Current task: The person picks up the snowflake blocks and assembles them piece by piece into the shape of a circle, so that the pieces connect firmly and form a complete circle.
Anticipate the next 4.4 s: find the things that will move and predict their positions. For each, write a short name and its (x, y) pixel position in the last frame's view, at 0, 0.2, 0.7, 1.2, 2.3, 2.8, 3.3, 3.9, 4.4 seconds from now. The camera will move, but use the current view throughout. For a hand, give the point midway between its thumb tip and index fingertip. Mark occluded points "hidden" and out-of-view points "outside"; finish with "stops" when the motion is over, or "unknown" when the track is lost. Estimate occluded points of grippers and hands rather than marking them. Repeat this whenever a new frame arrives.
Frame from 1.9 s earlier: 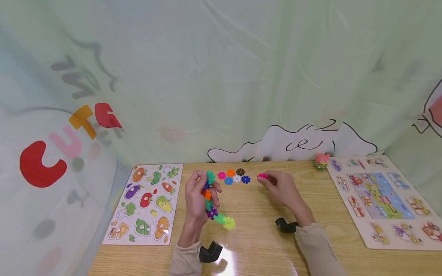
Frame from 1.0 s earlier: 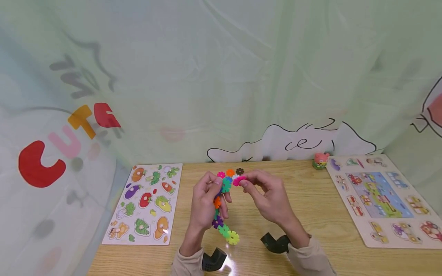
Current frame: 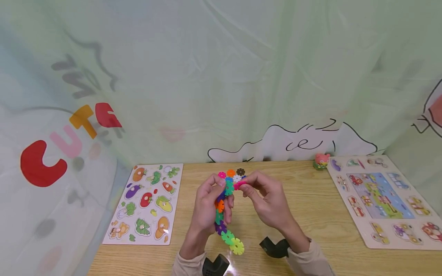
multicolored snowflake block chain: (219, 216) (218, 216) (222, 217) (221, 215) (195, 206) (196, 208) (202, 209) (211, 214) (215, 219)
pink snowflake block: (240, 185) (239, 184) (238, 187) (236, 188) (205, 182) (205, 180) (214, 183) (224, 189) (227, 190)
dark blue snowflake block: (245, 178) (245, 178) (245, 178) (245, 178) (253, 188) (259, 190) (245, 175) (239, 187) (237, 189)
left hand: (235, 185) (234, 184) (236, 185) (234, 185) (207, 182) (210, 181) (216, 182) (226, 186) (228, 189)
right hand: (250, 186) (249, 186) (249, 187) (244, 187) (262, 193) (265, 193) (254, 173) (249, 185) (248, 189)

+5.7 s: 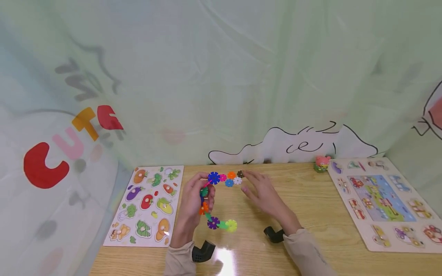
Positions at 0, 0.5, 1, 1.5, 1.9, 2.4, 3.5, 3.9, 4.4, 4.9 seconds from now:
multicolored snowflake block chain: (208, 215) (208, 216) (210, 217) (211, 218) (216, 222) (218, 222) (213, 221) (202, 218) (202, 218) (206, 219)
dark blue snowflake block: (214, 178) (211, 177) (214, 178) (214, 178) (223, 181) (224, 182) (218, 184) (202, 183) stops
white snowflake block: (238, 181) (242, 187) (251, 199) (246, 176) (236, 180) (236, 181) (226, 184) (211, 182) stops
brown snowflake block: (240, 174) (240, 174) (240, 174) (240, 174) (240, 174) (240, 174) (240, 174) (240, 174) (248, 184) (255, 193)
left hand: (219, 180) (216, 180) (222, 180) (221, 179) (229, 182) (232, 183) (223, 185) (209, 180) (211, 180) (215, 180)
right hand: (252, 179) (251, 192) (259, 198) (256, 177) (250, 180) (249, 184) (247, 180) (257, 175) (251, 182) (264, 194)

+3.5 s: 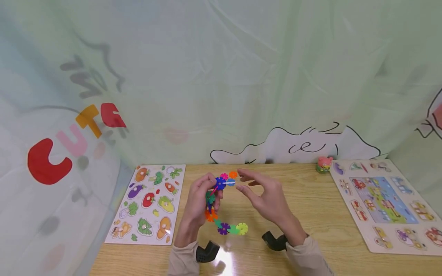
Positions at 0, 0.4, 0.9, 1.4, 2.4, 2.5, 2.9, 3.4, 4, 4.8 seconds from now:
multicolored snowflake block chain: (215, 220) (204, 217) (204, 217) (208, 218) (212, 221) (213, 221) (215, 222) (216, 222) (210, 218) (215, 218)
dark blue snowflake block: (220, 183) (204, 181) (204, 182) (207, 182) (215, 184) (216, 185) (219, 187) (220, 189) (206, 186) (203, 190)
white snowflake block: (229, 183) (214, 180) (214, 179) (215, 180) (225, 182) (226, 181) (227, 184) (228, 185) (214, 182) (206, 182)
brown snowflake block: (243, 173) (243, 173) (250, 183) (257, 193) (238, 181) (236, 181) (236, 185) (236, 183) (221, 178) (213, 175)
light blue snowflake block: (231, 182) (231, 182) (231, 182) (231, 182) (231, 182) (231, 182) (231, 182) (231, 182) (231, 182) (239, 194)
left hand: (225, 184) (212, 179) (214, 179) (218, 179) (225, 180) (226, 181) (229, 183) (229, 185) (220, 177) (217, 178)
right hand: (249, 179) (259, 175) (253, 181) (265, 194) (250, 177) (250, 178) (248, 181) (248, 183) (251, 173) (246, 195)

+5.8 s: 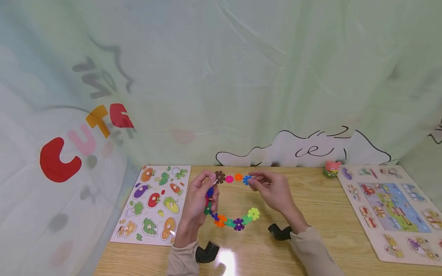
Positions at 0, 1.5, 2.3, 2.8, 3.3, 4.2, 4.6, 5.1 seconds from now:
multicolored snowflake block chain: (221, 221) (228, 229) (232, 230) (222, 222) (223, 221) (229, 223) (228, 222) (233, 223)
dark blue snowflake block: (210, 192) (221, 199) (224, 201) (206, 194) (204, 195) (209, 197) hidden hidden
brown snowflake block: (220, 177) (231, 184) (233, 185) (216, 180) (212, 180) (217, 180) (219, 183) (224, 189)
light blue snowflake block: (247, 180) (241, 185) (240, 186) (223, 178) (219, 177) (223, 178) (227, 181) (232, 188)
orange snowflake block: (238, 177) (238, 177) (238, 177) (238, 177) (238, 177) (266, 195) (257, 174) (248, 187)
left hand: (226, 179) (239, 185) (240, 187) (222, 181) (220, 180) (225, 181) (228, 184) (233, 191)
right hand: (260, 180) (255, 187) (255, 187) (263, 172) (250, 178) (273, 198) (268, 176) (258, 185)

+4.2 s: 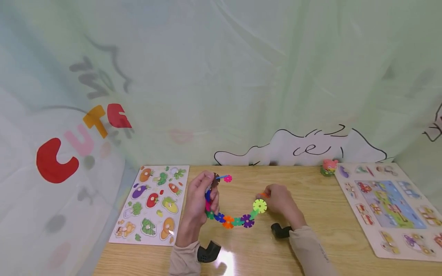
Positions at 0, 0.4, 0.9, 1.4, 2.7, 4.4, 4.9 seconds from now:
multicolored snowflake block chain: (228, 222) (227, 221) (232, 222) (235, 224) (234, 218) (236, 216) (237, 216)
pink snowflake block: (208, 207) hidden hidden hidden (214, 213) (214, 215) (216, 217)
dark blue snowflake block: (208, 196) hidden hidden hidden (211, 205) (206, 210) (209, 210)
white snowflake block: (209, 189) hidden hidden hidden hidden (205, 201) hidden
brown snowflake block: (215, 179) (218, 182) (222, 188) (227, 189) (213, 190) (206, 191) (210, 193)
light blue snowflake block: (222, 177) (226, 180) (231, 187) (235, 189) (221, 185) (210, 182) (213, 183)
orange snowflake block: (264, 194) (256, 172) (247, 184) (246, 184) (229, 179) (215, 173) (219, 173)
pink snowflake block: (228, 179) (228, 179) (228, 179) (228, 179) (228, 179) (247, 192) (266, 165)
left hand: (224, 180) (227, 183) (232, 190) (236, 191) (230, 179) (220, 177) (224, 179)
right hand: (271, 196) (267, 175) (257, 183) (255, 185) (255, 177) (255, 195) (272, 164)

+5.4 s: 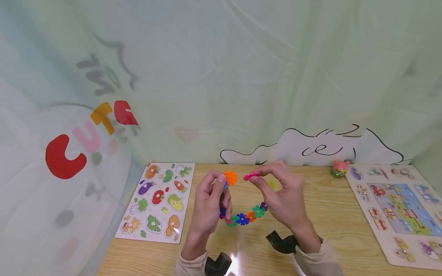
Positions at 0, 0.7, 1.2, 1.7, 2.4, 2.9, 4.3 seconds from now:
multicolored snowflake block chain: (249, 218) (252, 224) (253, 221) (253, 203) (256, 208) (260, 216) (267, 198)
dark blue snowflake block: (222, 213) (226, 217) (224, 216) (216, 209) (220, 212) (222, 219) (239, 190)
white snowflake block: hidden hidden hidden (211, 203) (214, 208) hidden (239, 180)
brown snowflake block: hidden hidden hidden (208, 191) hidden hidden (239, 173)
light blue snowflake block: (226, 186) (230, 190) (229, 189) (208, 182) (213, 188) (221, 201) (245, 169)
orange snowflake block: (230, 179) (235, 182) (234, 182) (212, 173) (217, 178) (225, 192) (252, 164)
pink snowflake block: (251, 176) (248, 183) (244, 184) (221, 167) (228, 175) (239, 192) (259, 166)
left hand: (236, 182) (241, 185) (239, 185) (218, 176) (224, 182) (231, 192) (253, 185)
right hand: (260, 177) (257, 182) (254, 183) (280, 160) (270, 176) (270, 188) (279, 168)

